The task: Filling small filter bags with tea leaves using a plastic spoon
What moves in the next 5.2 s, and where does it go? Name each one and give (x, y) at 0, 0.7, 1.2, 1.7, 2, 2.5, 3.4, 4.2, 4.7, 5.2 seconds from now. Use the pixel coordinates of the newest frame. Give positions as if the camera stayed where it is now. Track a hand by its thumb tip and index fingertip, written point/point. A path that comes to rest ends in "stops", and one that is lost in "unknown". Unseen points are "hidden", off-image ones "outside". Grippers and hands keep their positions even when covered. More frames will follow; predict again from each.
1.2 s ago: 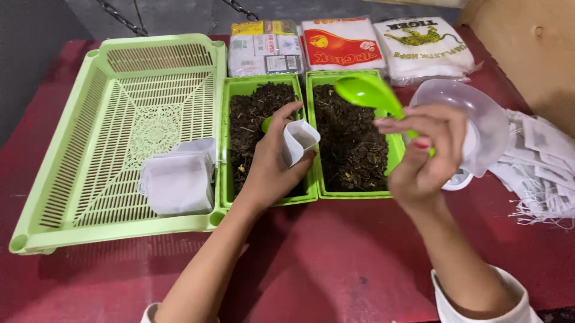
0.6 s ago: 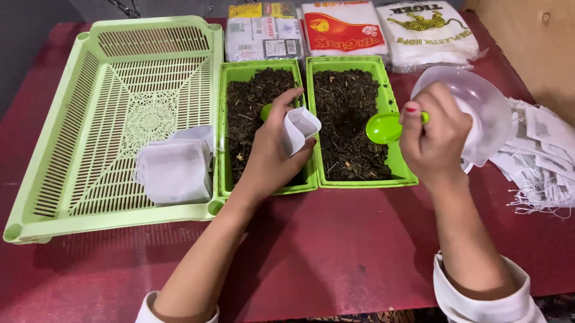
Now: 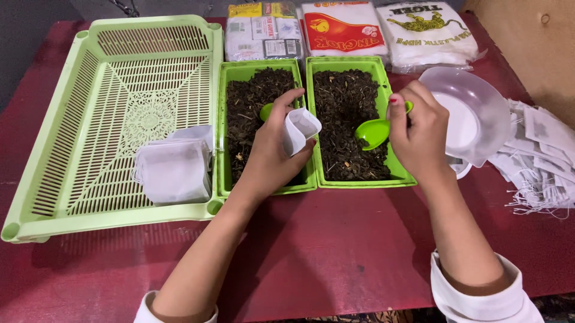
green plastic spoon: (382, 129) (403, 126) (394, 133) (404, 118) (396, 113) (353, 133) (354, 126) (353, 162) stops
small white filter bag: (300, 131) (301, 131) (301, 132) (302, 131) (304, 133) (304, 139) (270, 133) (294, 151) (339, 116) (325, 120)
left hand: (312, 143)/(303, 92) (311, 144)/(305, 94) (310, 145)/(305, 95) (311, 145)/(306, 95) (313, 150)/(308, 96) (311, 156)/(313, 101) (271, 141)/(284, 77) (282, 160)/(327, 89) (328, 155)/(326, 138) (328, 136)/(326, 127)
right hand: (400, 91)/(393, 121) (433, 84)/(430, 116) (414, 85)/(409, 119) (462, 73)/(434, 99) (463, 83)/(431, 102) (393, 151)/(367, 147) (367, 117)/(363, 121) (321, 158)/(316, 145) (359, 122)/(360, 117) (338, 138)/(342, 119)

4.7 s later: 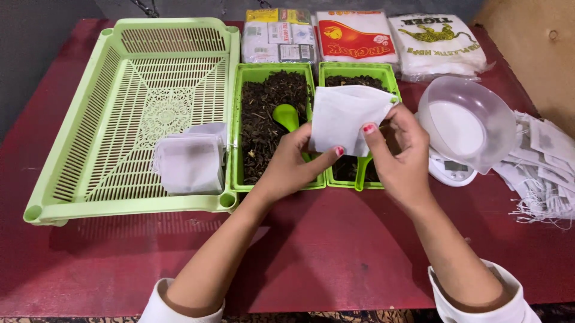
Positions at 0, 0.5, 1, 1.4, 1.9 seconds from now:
small white filter bag: (349, 119) (335, 122) (344, 128) (345, 119) (355, 99)
left hand: (337, 156)/(335, 140) (338, 137)/(336, 130) (339, 138)/(338, 129) (342, 143)/(339, 125) (335, 140)/(328, 115)
right hand: (368, 125)/(369, 120) (347, 140)/(351, 122) (359, 133)/(362, 122) (359, 127)/(364, 116) (348, 136)/(355, 120)

